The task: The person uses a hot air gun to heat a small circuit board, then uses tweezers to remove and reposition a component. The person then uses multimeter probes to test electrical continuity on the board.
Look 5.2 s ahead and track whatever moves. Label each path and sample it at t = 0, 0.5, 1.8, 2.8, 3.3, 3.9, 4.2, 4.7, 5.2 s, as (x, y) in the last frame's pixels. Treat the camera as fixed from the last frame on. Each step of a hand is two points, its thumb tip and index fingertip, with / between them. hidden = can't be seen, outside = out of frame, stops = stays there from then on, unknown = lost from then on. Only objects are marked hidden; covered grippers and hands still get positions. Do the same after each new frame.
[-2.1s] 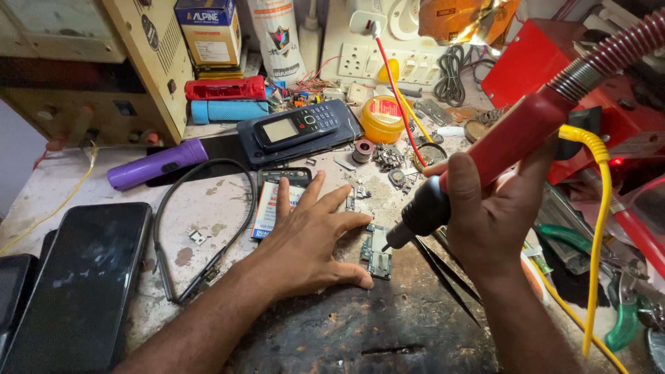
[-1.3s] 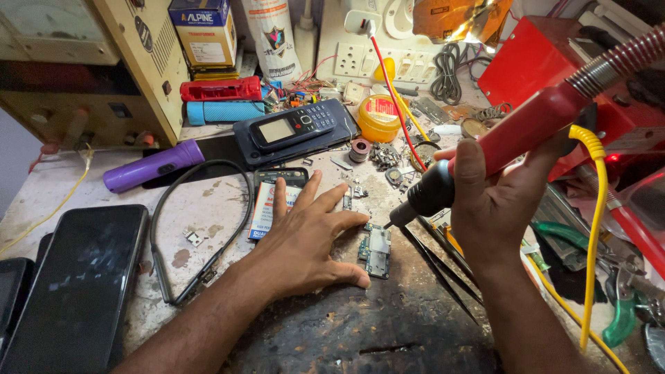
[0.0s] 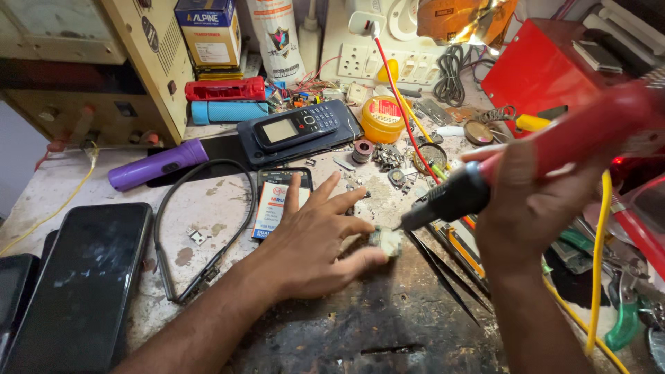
red hot air gun: (540, 156) (550, 158) (508, 154) (506, 151) (486, 155) (494, 156) (491, 157) (485, 167) (487, 165)
left hand: (383, 261)/(370, 233) (365, 223)/(356, 224) (389, 284)/(369, 186) (385, 288)/(370, 212) (388, 288)/(363, 216) (386, 290)/(363, 221) (387, 290)/(365, 222) (392, 300)/(364, 221) (391, 302)/(365, 220)
right hand: (522, 145)/(602, 115) (537, 161)/(633, 133) (475, 156)/(574, 130) (469, 151)/(569, 115) (452, 155)/(548, 123) (459, 157)/(554, 122) (457, 160)/(551, 122) (455, 164)/(538, 118) (454, 165)/(536, 118)

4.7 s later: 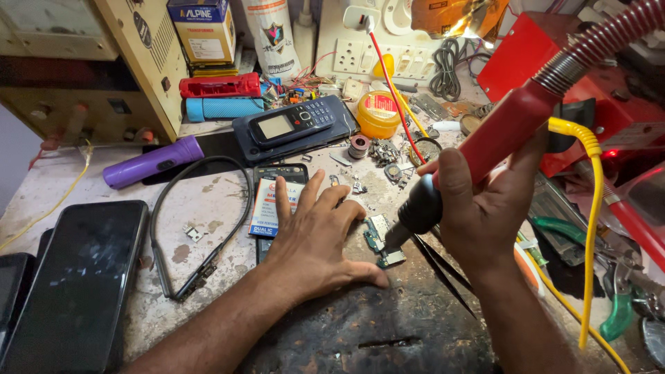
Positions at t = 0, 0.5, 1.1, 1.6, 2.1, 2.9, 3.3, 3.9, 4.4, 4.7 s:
red hot air gun: (478, 156) (480, 154) (480, 158) (485, 151) (498, 146) (506, 140) (506, 146) (552, 142) (509, 148) (507, 141)
small circuit board: (382, 241) (382, 240) (383, 240) (382, 240) (383, 242) (381, 242) (380, 243) (365, 218) (376, 230) (375, 228)
left hand: (387, 292)/(359, 214) (387, 294)/(360, 213) (387, 287)/(362, 214) (387, 281)/(363, 212) (378, 279)/(369, 212) (379, 278)/(371, 215) (384, 278)/(371, 213) (359, 226)/(363, 213) (374, 266)/(362, 240) (374, 263)/(358, 240)
right hand: (448, 153)/(531, 106) (447, 155)/(529, 105) (447, 157)/(517, 106) (453, 147)/(529, 99) (464, 146)/(558, 105) (471, 138)/(575, 108) (481, 142)/(572, 108) (529, 149)/(623, 124) (481, 148)/(575, 112) (481, 141)/(577, 114)

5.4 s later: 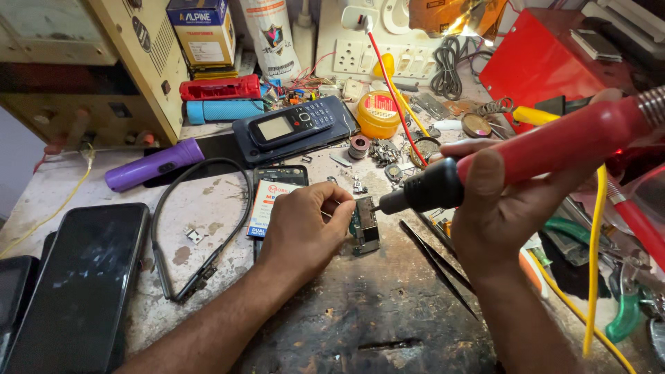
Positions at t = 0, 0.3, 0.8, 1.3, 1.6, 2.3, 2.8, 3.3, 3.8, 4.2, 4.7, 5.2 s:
red hot air gun: (519, 158) (518, 158) (517, 158) (565, 149) (521, 150) (574, 119) (631, 95) (583, 107) (571, 102) stops
small circuit board: (365, 225) (365, 226) (366, 226) (385, 225) (377, 234) (377, 241) (374, 236) (370, 239) (370, 225) (379, 229) (388, 224) (401, 229)
metal tweezers: (441, 266) (441, 266) (441, 266) (441, 266) (441, 266) (441, 266) (441, 266) (441, 266) (428, 258) (478, 231) (509, 298) (512, 294)
left hand: (351, 205)/(348, 203) (351, 206)/(348, 203) (351, 206)/(350, 205) (375, 249)/(374, 239) (363, 261)/(364, 257) (379, 275)/(362, 220) (376, 267)/(369, 210) (373, 269)/(365, 205) (369, 252)/(375, 187) (378, 265)/(380, 194) (382, 244)/(377, 187) (374, 211)/(395, 199)
right hand: (490, 166)/(598, 138) (488, 163)/(594, 134) (486, 162)/(594, 130) (541, 152)/(642, 120) (493, 148)/(588, 112) (632, 140)/(617, 122) outside/(654, 102) (650, 142)/(573, 152) (430, 266)/(440, 248) (470, 242)/(480, 226) (450, 266)/(482, 260) (472, 275)/(492, 255)

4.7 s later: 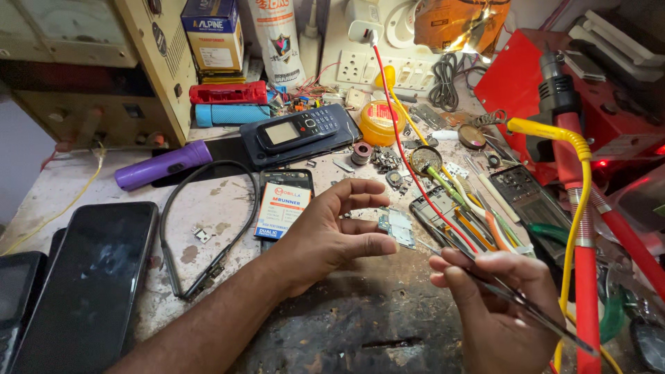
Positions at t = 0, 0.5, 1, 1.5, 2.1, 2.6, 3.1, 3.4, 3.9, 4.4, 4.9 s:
small circuit board: (396, 226) (409, 230) (399, 232) (394, 235) (391, 236) (392, 237) (402, 236) stops
metal tweezers: (509, 296) (513, 291) (485, 307) (482, 296) (478, 296) (460, 306) (500, 300) (486, 304) (509, 298) (511, 299) (498, 303)
left hand: (392, 244)/(385, 191) (384, 213)/(402, 203) (369, 197)/(412, 218) (370, 203)/(410, 223) (365, 202)/(405, 224) (364, 202)/(400, 227) (368, 203)/(409, 222) (408, 244)/(412, 222) (393, 225)/(400, 225) stops
right hand: (454, 266)/(484, 261) (476, 273)/(494, 256) (426, 271)/(456, 262) (418, 265)/(437, 250) (414, 263)/(424, 250) (406, 265)/(413, 252) (435, 257)/(456, 248) (428, 261)/(449, 251) (443, 268)/(469, 257) (441, 271)/(468, 260) (432, 279)/(455, 271)

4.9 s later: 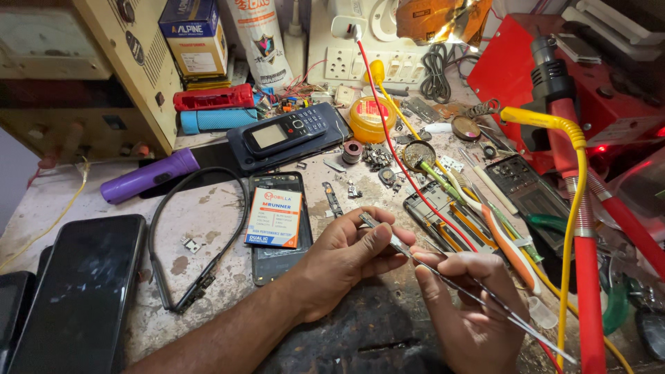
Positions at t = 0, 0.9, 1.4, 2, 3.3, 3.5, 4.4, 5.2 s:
metal tweezers: (492, 302) (511, 308) (476, 312) (474, 311) (473, 315) (462, 312) (482, 319) (491, 310)
left hand: (384, 228)/(394, 227) (366, 212)/(391, 209) (369, 216)/(402, 220) (368, 217)/(397, 224) (363, 212)/(400, 218) (365, 212)/(400, 214) (361, 211)/(393, 212) (378, 220)/(398, 211)
right hand: (425, 279)/(447, 270) (437, 275)/(467, 273) (417, 279)/(450, 275) (409, 276)/(437, 275) (409, 278)/(436, 273) (403, 278)/(426, 274) (419, 278)/(446, 276) (429, 277)/(458, 270)

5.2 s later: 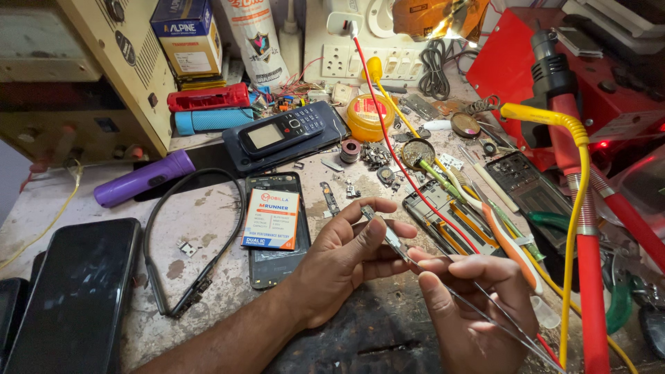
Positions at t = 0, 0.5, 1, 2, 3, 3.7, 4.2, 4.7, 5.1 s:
metal tweezers: (490, 312) (486, 309) (497, 308) (502, 307) (477, 311) (449, 313) (433, 311) (426, 311) (484, 305)
left hand: (374, 220)/(395, 211) (375, 220)/(395, 214) (373, 219)/(399, 211) (370, 219)/(395, 218) (371, 219)/(388, 219) (367, 214)/(385, 216) (364, 213)/(381, 217) (368, 213)/(383, 216) (367, 217)/(388, 216)
right hand: (427, 278)/(456, 270) (421, 279)/(453, 272) (435, 275)/(467, 269) (435, 274)/(463, 270) (415, 274)/(438, 281) (402, 270)/(427, 286) (394, 269)/(413, 286) (394, 266)/(405, 281) (424, 273)/(451, 275)

